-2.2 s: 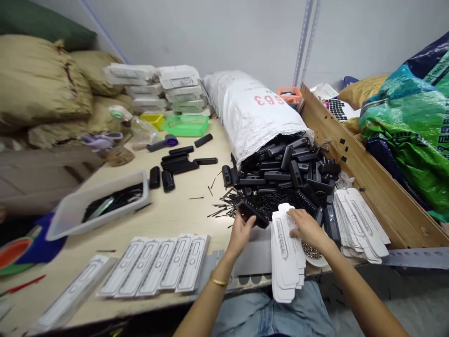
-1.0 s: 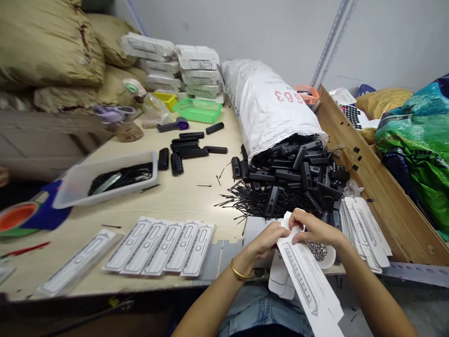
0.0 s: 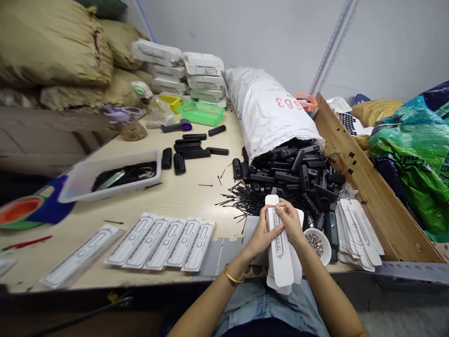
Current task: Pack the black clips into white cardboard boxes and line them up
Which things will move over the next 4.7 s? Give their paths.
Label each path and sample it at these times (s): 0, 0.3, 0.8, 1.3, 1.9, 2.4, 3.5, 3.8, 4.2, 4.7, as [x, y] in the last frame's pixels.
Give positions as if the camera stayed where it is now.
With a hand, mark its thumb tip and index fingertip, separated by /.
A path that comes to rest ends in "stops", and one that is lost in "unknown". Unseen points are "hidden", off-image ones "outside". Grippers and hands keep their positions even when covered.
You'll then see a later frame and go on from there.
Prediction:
black plastic clip: [274, 191] [274, 191] [274, 191] [273, 192] [252, 220] hidden hidden hidden hidden hidden
white cardboard box: [279, 243] [271, 244] [270, 254] [248, 223] [254, 215] [264, 209] [267, 213] [264, 220] [236, 218] [196, 230]
left hand: [283, 225]/[274, 206] [278, 223]/[261, 200] [275, 227]/[262, 208] [256, 226]/[244, 212] [259, 222]/[249, 204] [265, 220]/[259, 199] [272, 223]/[264, 209] [272, 224]/[262, 207] [242, 216]/[234, 205] [258, 182]/[264, 176]
right hand: [277, 208]/[277, 208] [277, 202]/[278, 206] [284, 216]/[282, 217] [267, 207]/[262, 207] [279, 198]/[279, 198] [277, 199]/[276, 204] [267, 214]/[266, 213] [270, 219]/[265, 215] [282, 219]/[280, 210] [314, 238]/[310, 238]

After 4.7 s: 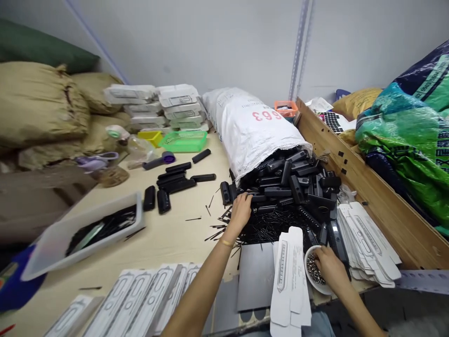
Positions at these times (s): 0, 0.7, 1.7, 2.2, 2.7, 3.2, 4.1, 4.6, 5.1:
black plastic clip: [254, 199] [244, 209] [260, 225] [260, 228] [250, 231] [265, 214] stops
white cardboard box: [283, 271] [283, 271] [283, 271] [283, 271] [281, 267] [278, 244] [277, 273] [273, 251] [243, 233]
left hand: [247, 205]/[254, 197] [252, 210]/[248, 204] [254, 223]/[261, 213] [254, 221]/[258, 215] [258, 237]/[257, 228] [279, 231]/[279, 219] [281, 237]/[263, 219] [274, 249]/[266, 223] [249, 240]/[239, 222]
right hand: [320, 257]/[315, 258] [316, 249]/[314, 250] [285, 229]/[281, 231] [284, 235]/[281, 236] [300, 253]/[297, 245] [294, 222]/[297, 224] [279, 220]/[276, 224] [281, 220]/[276, 221] [269, 218]/[262, 209]

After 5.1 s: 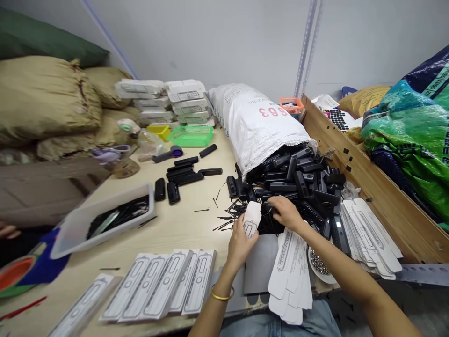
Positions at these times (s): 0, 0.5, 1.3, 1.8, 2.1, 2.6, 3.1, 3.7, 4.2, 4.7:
black plastic clip: [271, 205] [257, 222] hidden hidden hidden hidden hidden hidden hidden hidden
white cardboard box: [250, 222] [258, 221] [273, 226] [264, 233] [225, 243] [185, 276] stops
black plastic clip: hidden hidden hidden hidden hidden hidden [248, 187] [254, 213] [262, 218] [235, 242]
left hand: [255, 230]/[246, 212] [262, 230]/[254, 210] [276, 236]/[272, 220] [275, 235]/[262, 217] [232, 246]/[221, 234] [255, 183]/[251, 177] [251, 190]/[248, 189] [260, 211]/[262, 207] [267, 218]/[268, 215] [260, 239]/[254, 225]
right hand: [274, 209]/[268, 200] [284, 209]/[281, 211] [272, 215]/[274, 210] [268, 232]/[263, 227] [284, 232]/[279, 227] [318, 252]/[314, 252] [316, 234]/[314, 234] [286, 224]/[284, 224] [284, 224]/[281, 228] [299, 226]/[297, 223]

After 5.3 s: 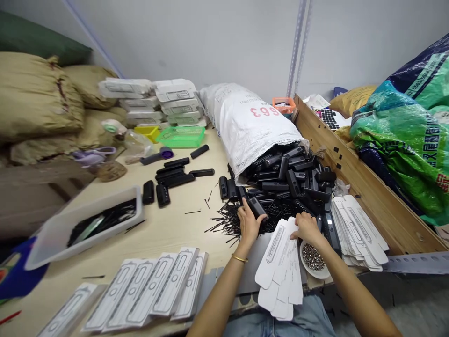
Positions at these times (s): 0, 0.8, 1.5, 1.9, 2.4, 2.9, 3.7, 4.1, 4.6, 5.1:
black plastic clip: [257, 209] [257, 209] [257, 209] [257, 209] [255, 206] [257, 219] [254, 224] hidden hidden hidden
white cardboard box: [274, 251] [271, 247] [263, 256] [258, 236] [246, 226] [250, 231] [252, 223] [249, 232] [251, 234] [180, 278]
left hand: [266, 213]/[249, 199] [273, 221]/[268, 209] [269, 219]/[251, 209] [269, 245]/[257, 222] [252, 232]/[243, 221] [256, 231]/[252, 215] [261, 228]/[247, 209] [261, 232]/[247, 214] [259, 232]/[249, 219] [205, 237]/[198, 226]
right hand: [293, 238]/[296, 225] [274, 214]/[274, 218] [270, 214]/[266, 217] [264, 207]/[262, 208] [263, 214]/[260, 206] [261, 210]/[258, 208] [262, 218]/[260, 221] [254, 230]/[250, 229] [257, 234]/[252, 226] [317, 241]/[315, 243]

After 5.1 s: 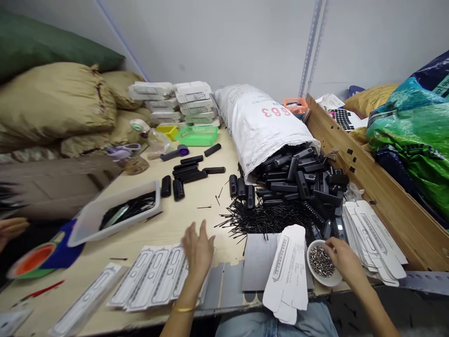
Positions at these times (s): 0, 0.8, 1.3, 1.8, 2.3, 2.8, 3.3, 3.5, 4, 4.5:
black plastic clip: [250, 197] [259, 199] [262, 216] [263, 218] [263, 220] [256, 220] [255, 248] [253, 216] [268, 213] hidden
white cardboard box: [282, 267] [282, 267] [282, 267] [282, 267] [282, 267] [282, 267] [283, 268] [283, 266] [276, 252] [270, 248]
left hand: [215, 231]/[209, 220] [261, 202]/[262, 194] [258, 211]/[266, 205] [258, 214]/[265, 205] [256, 218]/[265, 207] [253, 216]/[255, 210] [260, 246]/[260, 239] [263, 218]/[256, 207] [283, 232]/[294, 237] [274, 218]/[272, 209]
right hand: [326, 246]/[324, 247] [311, 234]/[310, 233] [283, 220]/[282, 220] [281, 220]/[280, 221] [280, 222]/[280, 222] [279, 228]/[276, 223] [295, 234]/[293, 232] [301, 252]/[297, 239] [286, 218]/[292, 221] [275, 214]/[272, 214]

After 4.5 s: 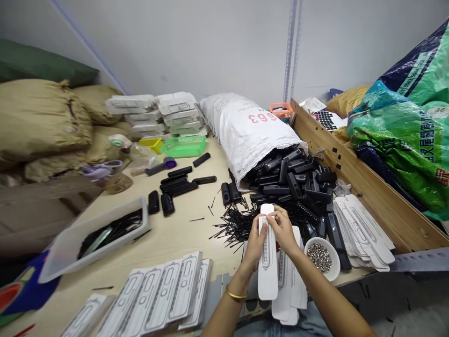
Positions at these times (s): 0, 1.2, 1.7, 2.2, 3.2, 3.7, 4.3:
black plastic clip: hidden [262, 214] [259, 217] [245, 235] [261, 237] hidden hidden
white cardboard box: [267, 253] [232, 241] [246, 242] [242, 231] [258, 233] [254, 235] [246, 239]
left hand: [268, 222]/[266, 214] [249, 244]/[236, 229] [257, 239]/[250, 221] [252, 234]/[240, 215] [270, 236]/[256, 215] [269, 240]/[262, 231] [264, 237]/[249, 223]
right hand: [269, 219]/[267, 218] [261, 227]/[255, 225] [265, 209]/[263, 196] [269, 225]/[267, 226] [272, 215]/[271, 215] [265, 229]/[268, 221] [257, 243]/[251, 240]

